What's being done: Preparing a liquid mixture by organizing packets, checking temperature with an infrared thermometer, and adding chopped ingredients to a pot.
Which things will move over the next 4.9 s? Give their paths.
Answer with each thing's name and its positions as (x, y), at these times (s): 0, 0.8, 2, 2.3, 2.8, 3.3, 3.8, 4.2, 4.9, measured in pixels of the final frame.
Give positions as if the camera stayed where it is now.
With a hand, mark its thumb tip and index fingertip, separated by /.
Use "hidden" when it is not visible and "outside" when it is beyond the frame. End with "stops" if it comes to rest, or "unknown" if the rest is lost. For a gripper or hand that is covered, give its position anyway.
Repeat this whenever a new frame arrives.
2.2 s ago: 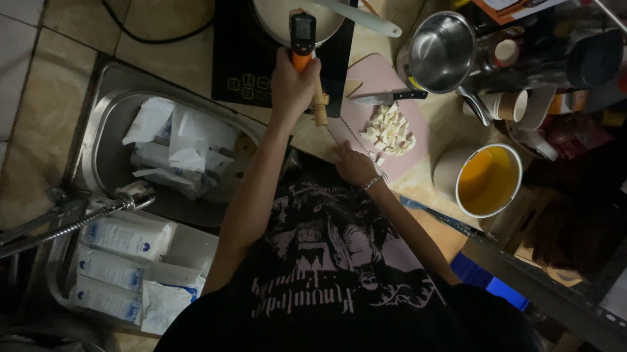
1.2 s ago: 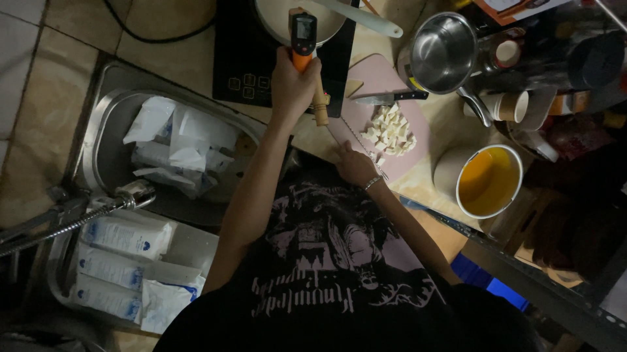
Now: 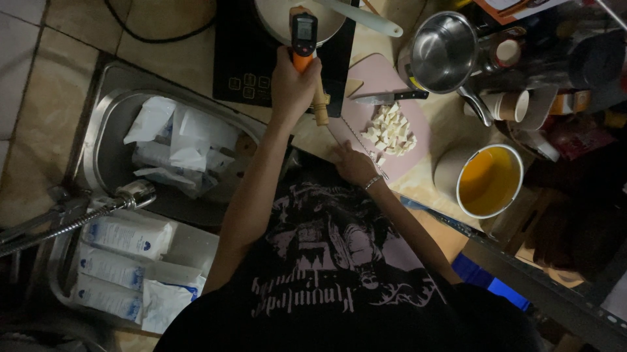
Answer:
left hand: (318, 62)/(302, 51) (318, 63)/(304, 50) (312, 51)/(298, 39) stops

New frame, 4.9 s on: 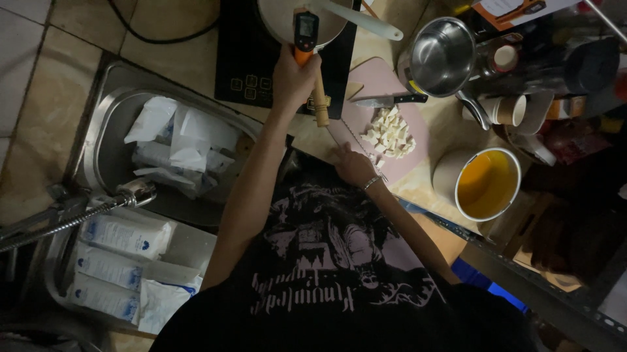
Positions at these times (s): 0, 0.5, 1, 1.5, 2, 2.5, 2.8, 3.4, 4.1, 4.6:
orange and black infrared thermometer: (306, 36) (306, 36) (304, 36) (320, 64) (354, 126) (559, 198) outside outside hidden hidden
pale green silicone spatula: (353, 16) (353, 16) (353, 16) (353, 16) (353, 16) (353, 16) (353, 16) (353, 16) (353, 16) (349, 31)
left hand: (317, 57)/(304, 42) (318, 56)/(305, 44) (315, 57)/(302, 44) (331, 87)/(315, 66) (353, 143)/(349, 124) (424, 199)/(427, 194) (389, 190)/(384, 190) (324, 159)/(330, 161) (266, 96)/(277, 97) (250, 101)/(258, 94)
right hand: (338, 165)/(336, 148) (336, 165)/(333, 148) (337, 165)/(335, 148) (339, 164)/(337, 151) (349, 167)/(348, 144) (531, 212)/(538, 210) outside outside (374, 28)/(376, 20) (354, 45)/(355, 31)

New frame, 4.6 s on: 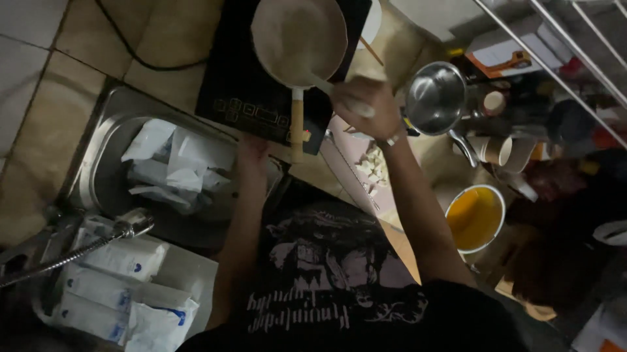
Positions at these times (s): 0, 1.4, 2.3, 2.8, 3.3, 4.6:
pink saucepan with wooden handle: (299, 39) (290, 32) (315, 100) (383, 170) (415, 219) (421, 225)
pale green silicone spatula: (331, 90) (330, 84) (366, 164) (408, 215) (447, 251) (449, 265)
left hand: (243, 134)/(251, 127) (286, 114)/(287, 125) (296, 186)/(290, 198) (340, 246)/(329, 251) (362, 284)/(356, 282) (363, 290)/(363, 286)
right hand: (335, 104)/(335, 92) (336, 94)/(338, 82) (384, 187)/(382, 173) (426, 239)/(430, 227) (469, 277)/(473, 269) (476, 282)/(478, 281)

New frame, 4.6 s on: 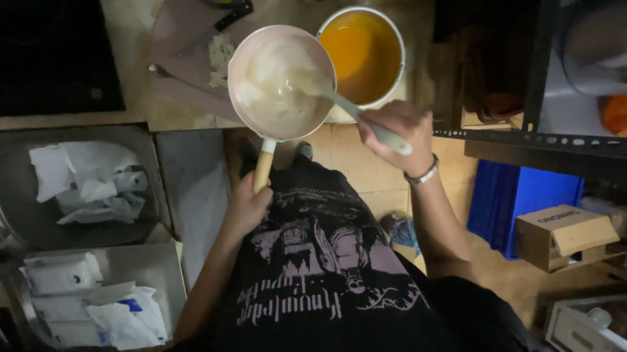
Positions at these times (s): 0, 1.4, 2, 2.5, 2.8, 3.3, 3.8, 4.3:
pink saucepan with wooden handle: (281, 83) (245, 89) (175, 106) (220, 92) (277, 83) (349, 64) (340, 68) (345, 66)
pale green silicone spatula: (351, 110) (308, 132) (273, 120) (273, 120) (273, 120) (273, 120) (352, 102) (357, 94)
round metal pot of orange liquid: (361, 58) (361, 58) (361, 58) (388, 22) (407, 11) (432, 13) (441, 16) (441, 16)
left hand: (268, 189)/(269, 185) (253, 196)/(254, 192) (225, 206)/(224, 204) (234, 196)/(234, 191) (259, 183)/(258, 178) (303, 152)/(302, 148) (310, 151)/(307, 147) (285, 122)/(293, 130)
right hand: (360, 125)/(363, 121) (324, 170)/(323, 147) (293, 162)/(287, 120) (359, 66)/(348, 64) (389, 58)/(376, 55) (426, 59)/(414, 60) (369, 145)/(369, 116) (361, 123)/(366, 108)

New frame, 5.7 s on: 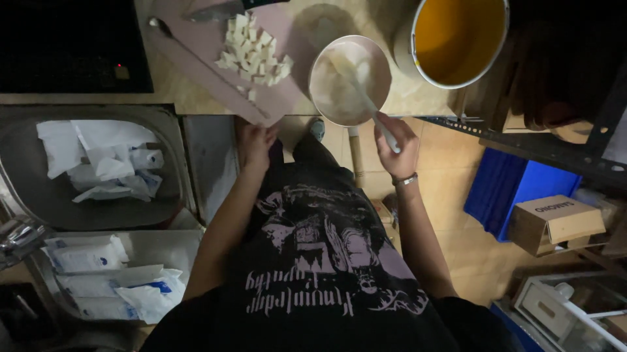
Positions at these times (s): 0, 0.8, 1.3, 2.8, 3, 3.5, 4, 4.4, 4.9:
pale green silicone spatula: (368, 102) (367, 95) (368, 117) (375, 129) (355, 121) (335, 141) (325, 149) (338, 151) (349, 156)
pink cutting board: (235, 55) (225, 73) (224, 64) stops
black-handled knife: (237, 6) (237, 6) (237, 6) (187, 109) (189, 105) (184, 178) (235, 287) (264, 350) hidden
long twisted metal bar spoon: (209, 68) (209, 68) (209, 68) (152, 106) (153, 116) (112, 215) hidden hidden hidden
left hand: (262, 123)/(264, 122) (219, 142)/(216, 135) (204, 133)/(202, 130) (209, 124)/(201, 120) (212, 121)/(206, 123) (205, 188)/(208, 185) (267, 342)/(264, 342) (258, 326)/(256, 324) (228, 262)/(229, 260)
right hand: (379, 128)/(381, 115) (374, 121)/(377, 108) (376, 143)/(378, 129) (391, 151)/(387, 136) (378, 141)/(376, 126) (365, 137)/(363, 123) (364, 143)/(361, 130) (361, 144)/(363, 125) (383, 168)/(380, 153)

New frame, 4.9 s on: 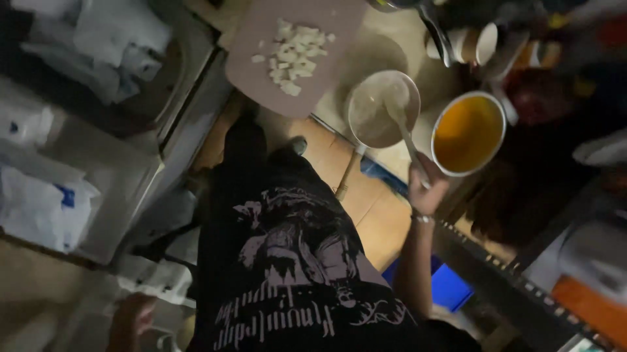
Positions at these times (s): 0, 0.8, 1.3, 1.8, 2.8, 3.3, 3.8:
pale green silicone spatula: (408, 139) (405, 124) (397, 146) (386, 131) (396, 139) (404, 117) (416, 148)
pink cutting board: (296, 47) (287, 35) (274, 41) (270, 47) (250, 59) (256, 62) (255, 87)
left hand: (188, 210)/(188, 209) outside outside outside outside outside (242, 8)/(237, 24)
right hand: (415, 166)/(419, 153) (399, 146)/(405, 135) (394, 164)/(398, 157) (381, 152)/(387, 142) (396, 163)/(400, 151) (399, 138)/(405, 127) (418, 170)/(421, 159)

